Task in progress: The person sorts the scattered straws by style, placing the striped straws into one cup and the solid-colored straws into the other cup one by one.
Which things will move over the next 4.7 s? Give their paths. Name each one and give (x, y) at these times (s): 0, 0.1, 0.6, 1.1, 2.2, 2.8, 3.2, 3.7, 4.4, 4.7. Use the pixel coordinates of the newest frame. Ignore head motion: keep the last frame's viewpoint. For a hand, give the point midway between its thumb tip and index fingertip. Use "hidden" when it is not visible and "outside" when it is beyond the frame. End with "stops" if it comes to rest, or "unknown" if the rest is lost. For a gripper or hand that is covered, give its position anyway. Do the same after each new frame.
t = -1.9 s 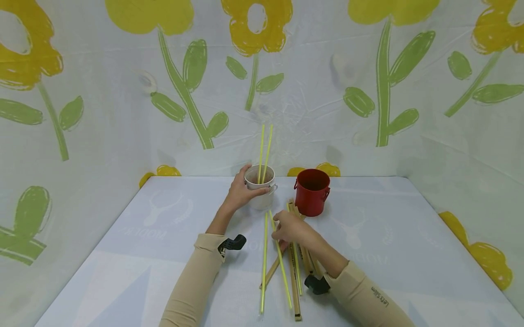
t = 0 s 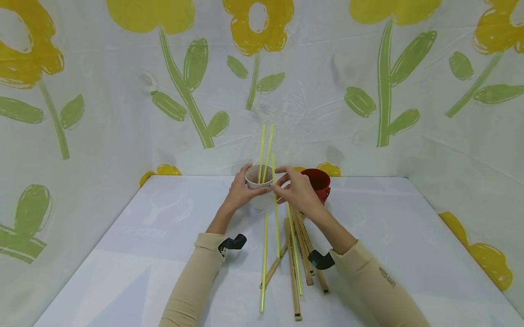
yellow plastic straw: (276, 207) (275, 200) (272, 170) (273, 146) (272, 139) (266, 150) stops
right hand: (271, 180) (271, 176) (270, 152) (272, 129) (271, 128) (265, 144) (262, 151) (263, 154) (263, 156) (265, 161)

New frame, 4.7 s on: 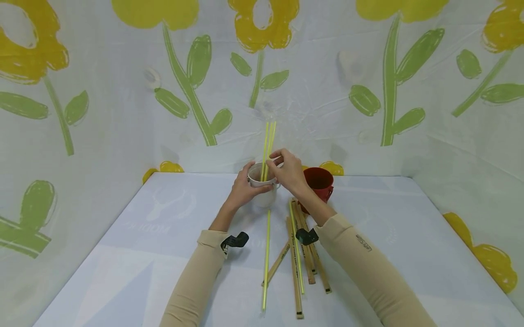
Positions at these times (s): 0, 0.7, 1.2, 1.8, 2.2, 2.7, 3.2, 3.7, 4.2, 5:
right hand: (267, 159) (272, 176) (272, 188) (269, 204) (265, 214) (263, 224) (262, 234) (263, 245) stops

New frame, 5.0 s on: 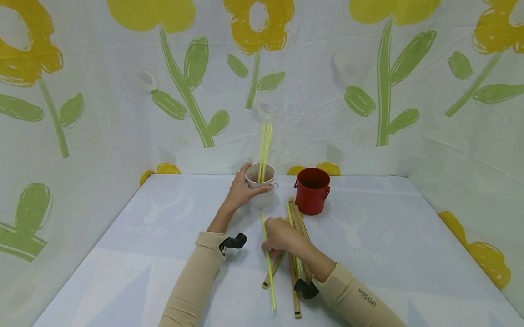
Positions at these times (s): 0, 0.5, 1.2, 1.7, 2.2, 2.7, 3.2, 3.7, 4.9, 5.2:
yellow plastic straw: (269, 262) (269, 261) (271, 260) (272, 258) (276, 250) (281, 239) (281, 223) (280, 195) (274, 129) (274, 127)
right hand: (262, 246) (262, 245) (262, 241) (262, 238) (269, 223) (276, 212) (279, 198) (278, 177) (271, 126) (271, 124)

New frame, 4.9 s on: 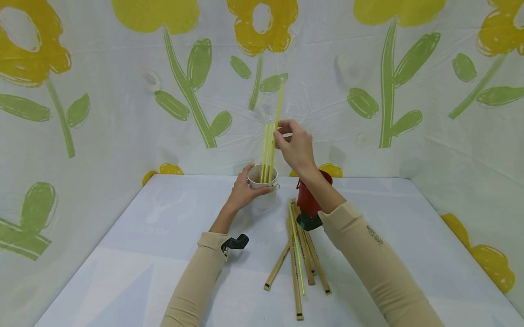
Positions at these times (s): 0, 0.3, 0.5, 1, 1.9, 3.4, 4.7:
yellow plastic straw: (277, 130) (277, 128) (277, 132) (275, 141) (269, 152) stops
right hand: (274, 128) (274, 126) (274, 131) (272, 141) (273, 149) (291, 219) (288, 233)

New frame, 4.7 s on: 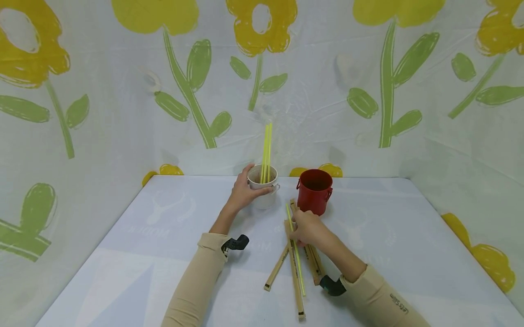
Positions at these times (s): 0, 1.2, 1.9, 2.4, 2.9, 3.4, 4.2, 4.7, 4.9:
yellow plastic straw: (296, 251) (295, 252) (298, 247) (296, 239) (293, 220) (288, 182) (285, 135) (281, 136) (278, 144)
right hand: (288, 233) (286, 240) (287, 230) (288, 221) (288, 204) (286, 174) (282, 133) (277, 137) (274, 144)

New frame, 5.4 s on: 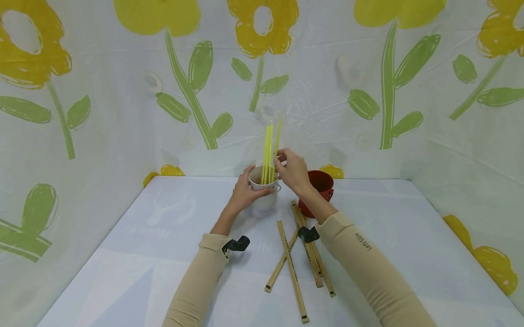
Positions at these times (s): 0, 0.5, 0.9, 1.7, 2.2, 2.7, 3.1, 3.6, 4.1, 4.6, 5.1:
left hand: (262, 177) (262, 177) (262, 177) (262, 177) (262, 177) (261, 176) (265, 166) (283, 194) (284, 229) (286, 240) (287, 248)
right hand: (273, 157) (274, 159) (274, 160) (278, 167) (291, 172) (303, 173) (306, 176) (313, 180) stops

